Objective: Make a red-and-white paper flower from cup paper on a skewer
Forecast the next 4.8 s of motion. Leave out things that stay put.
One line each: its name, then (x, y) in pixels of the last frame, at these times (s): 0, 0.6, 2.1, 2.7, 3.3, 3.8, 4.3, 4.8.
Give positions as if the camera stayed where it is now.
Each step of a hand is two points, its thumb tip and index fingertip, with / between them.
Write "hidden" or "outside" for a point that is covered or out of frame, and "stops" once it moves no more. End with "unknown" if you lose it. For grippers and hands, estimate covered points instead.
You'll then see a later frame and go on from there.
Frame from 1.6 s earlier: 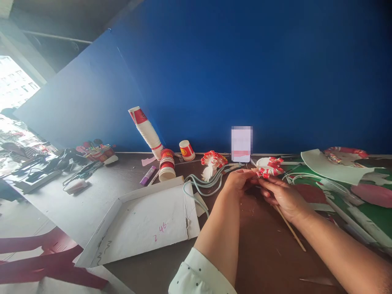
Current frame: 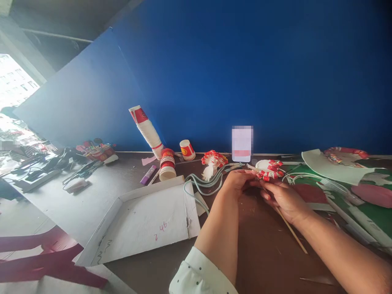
red-and-white cut paper cup flower: (269, 169) (273, 167) (273, 172) (277, 173) (277, 175) (277, 175) (279, 174) (282, 172)
right hand: (257, 181)/(253, 177) (260, 179)/(259, 176) (257, 182)/(257, 175) (259, 180)/(257, 171) (256, 179)/(254, 171) (258, 180)/(256, 172) (259, 179)/(257, 170) (263, 177)/(262, 170)

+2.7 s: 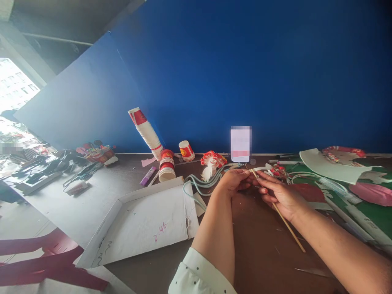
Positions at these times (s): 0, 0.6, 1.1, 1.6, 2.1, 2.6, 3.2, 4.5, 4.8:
left hand: (253, 171)/(253, 175) (253, 171)/(253, 175) (255, 171)/(255, 172) (259, 169)/(258, 169) (259, 166)/(262, 171) unknown
right hand: (257, 180)/(255, 171) (255, 179)/(253, 171) (256, 180)/(254, 172) (258, 179)/(256, 170) (261, 177)/(260, 170) (259, 175)/(257, 169) (260, 173)/(259, 167) (260, 176)/(257, 168) (259, 176)/(256, 168)

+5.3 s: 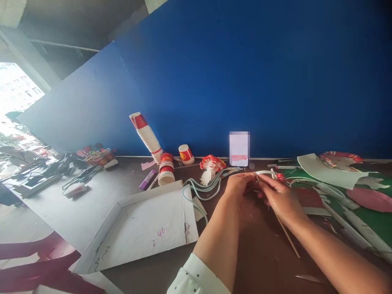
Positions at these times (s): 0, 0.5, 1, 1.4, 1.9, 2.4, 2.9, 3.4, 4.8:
wooden skewer: (277, 216) (275, 220) (272, 224) stops
left hand: (258, 172)/(257, 175) (257, 174)/(254, 180) (254, 179)/(250, 181) (253, 181)/(250, 183) (253, 180)/(245, 185) (251, 181)/(248, 184) stops
right hand: (257, 179)/(256, 173) (256, 183)/(253, 176) (251, 185)/(249, 180) (250, 188)/(247, 181) (250, 188)/(245, 182) (250, 190)/(245, 182) (251, 190)/(247, 182) (251, 190)/(246, 184) (249, 192)/(247, 187)

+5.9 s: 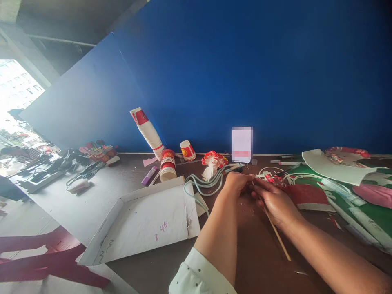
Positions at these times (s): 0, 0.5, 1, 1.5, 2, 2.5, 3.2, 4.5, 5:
left hand: (258, 173)/(250, 181) (255, 171)/(251, 178) (255, 176)/(253, 179) (254, 178)/(253, 181) (254, 178)/(252, 182) (255, 175)/(252, 178) (260, 171)/(251, 176) (259, 174)/(259, 176) (258, 174)/(257, 176)

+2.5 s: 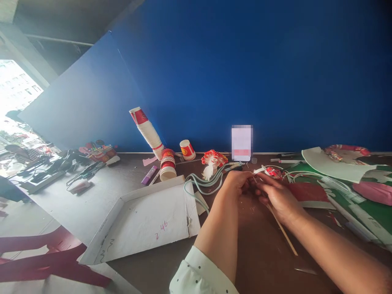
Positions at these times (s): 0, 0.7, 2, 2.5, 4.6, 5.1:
left hand: (255, 173)/(251, 177) (260, 169)/(251, 174) (259, 173)/(259, 174) (258, 173)/(256, 175) (259, 169)/(257, 171) unknown
right hand: (255, 183)/(253, 172) (253, 182)/(250, 175) (256, 180)/(253, 172) (254, 181)/(252, 175) (254, 180)/(257, 181) (254, 179)/(255, 179)

